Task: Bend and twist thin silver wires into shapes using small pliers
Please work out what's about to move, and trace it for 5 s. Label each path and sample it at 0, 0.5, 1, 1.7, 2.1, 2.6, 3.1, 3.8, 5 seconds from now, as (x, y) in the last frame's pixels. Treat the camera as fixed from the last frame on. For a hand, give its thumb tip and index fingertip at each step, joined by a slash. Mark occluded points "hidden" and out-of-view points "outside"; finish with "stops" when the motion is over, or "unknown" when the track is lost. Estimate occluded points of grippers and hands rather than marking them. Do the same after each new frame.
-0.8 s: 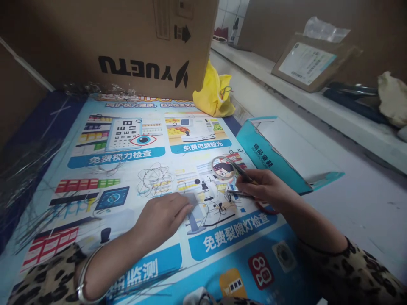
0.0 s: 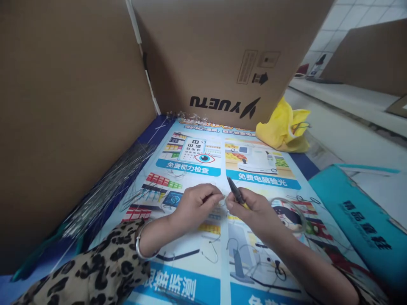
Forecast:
small pliers with yellow and black handles: (238, 194) (234, 195) (233, 192) (223, 214) (225, 213) stops
small bent silver wire piece: (225, 198) (223, 203) (221, 199) (217, 194) (219, 193) stops
left hand: (221, 196)/(222, 202) (221, 196)/(220, 203) (218, 190)/(218, 196) (209, 183)/(211, 187) (211, 194)/(217, 190) (214, 196)/(218, 194) (216, 189)/(211, 192) stops
right hand: (228, 202)/(230, 205) (225, 202)/(227, 205) (225, 199)/(226, 204) (221, 215)/(217, 237) (223, 214)/(218, 236) (224, 213)/(222, 237) (219, 216)/(225, 239) (222, 214)/(223, 239) (221, 211)/(223, 235)

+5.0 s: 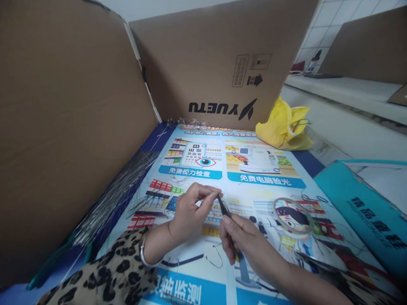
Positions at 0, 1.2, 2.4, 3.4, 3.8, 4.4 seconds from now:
right hand: (222, 214)/(225, 239) (221, 218)/(229, 234) (226, 211)/(232, 232) (223, 215)/(228, 236) stops

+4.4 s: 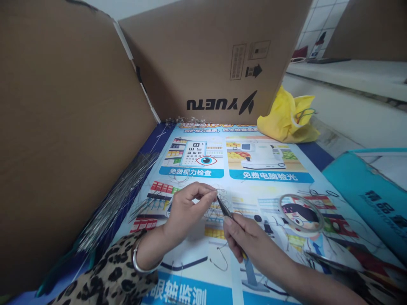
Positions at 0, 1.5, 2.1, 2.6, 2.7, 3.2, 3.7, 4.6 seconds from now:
small pliers with yellow and black handles: (227, 212) (228, 212) (226, 216) (225, 219) (225, 219) (235, 221) (236, 201) (241, 200)
left hand: (214, 193)/(214, 199) (216, 196)/(216, 197) (214, 196)/(212, 196) (216, 199)/(210, 194) (216, 199)/(210, 194) (208, 193)/(207, 188) (210, 199)/(216, 188) (210, 201)/(219, 191)
right hand: (223, 215)/(229, 238) (223, 216)/(230, 238) (222, 220)/(231, 239) (221, 224)/(232, 241) (220, 225)/(232, 241) (229, 222)/(237, 227) (233, 205)/(241, 204) (238, 204)/(244, 201)

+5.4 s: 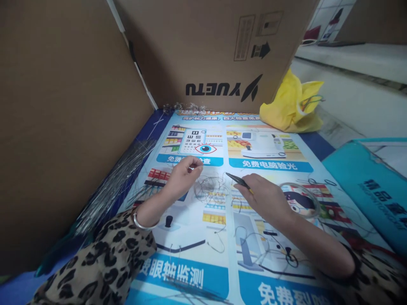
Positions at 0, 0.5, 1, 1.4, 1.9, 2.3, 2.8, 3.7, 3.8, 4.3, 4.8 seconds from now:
small pliers with yellow and black handles: (242, 182) (241, 182) (236, 179) (233, 180) (233, 182) (231, 182) (230, 183) stops
small bent silver wire piece: (200, 170) (211, 181) (213, 178) (215, 181) stops
left hand: (201, 167)/(203, 167) (207, 185)/(211, 177) (207, 183)/(213, 179) (208, 185)/(215, 182) (207, 183)/(214, 183) (205, 184)/(213, 183) (205, 184)/(212, 184) (207, 185)/(214, 185) (208, 185)/(214, 185) (206, 185)/(212, 186) (206, 188)/(212, 187)
right hand: (236, 186)/(243, 186) (236, 186)/(242, 187) (233, 184)/(238, 184) (229, 183)/(235, 183) (229, 186)/(235, 186) stops

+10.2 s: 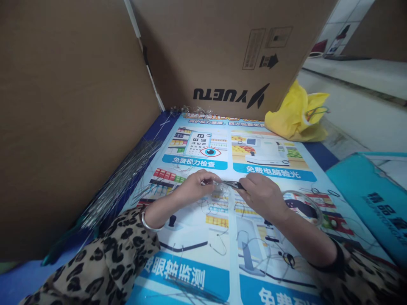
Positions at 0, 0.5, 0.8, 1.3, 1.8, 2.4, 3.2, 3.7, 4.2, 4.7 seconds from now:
left hand: (215, 187)/(220, 182) (213, 186)/(218, 185) (213, 187)/(217, 186) (214, 188)/(219, 189) (212, 189)/(217, 189) (212, 188)/(215, 190) (215, 190)/(218, 191) (214, 191)/(216, 192) stops

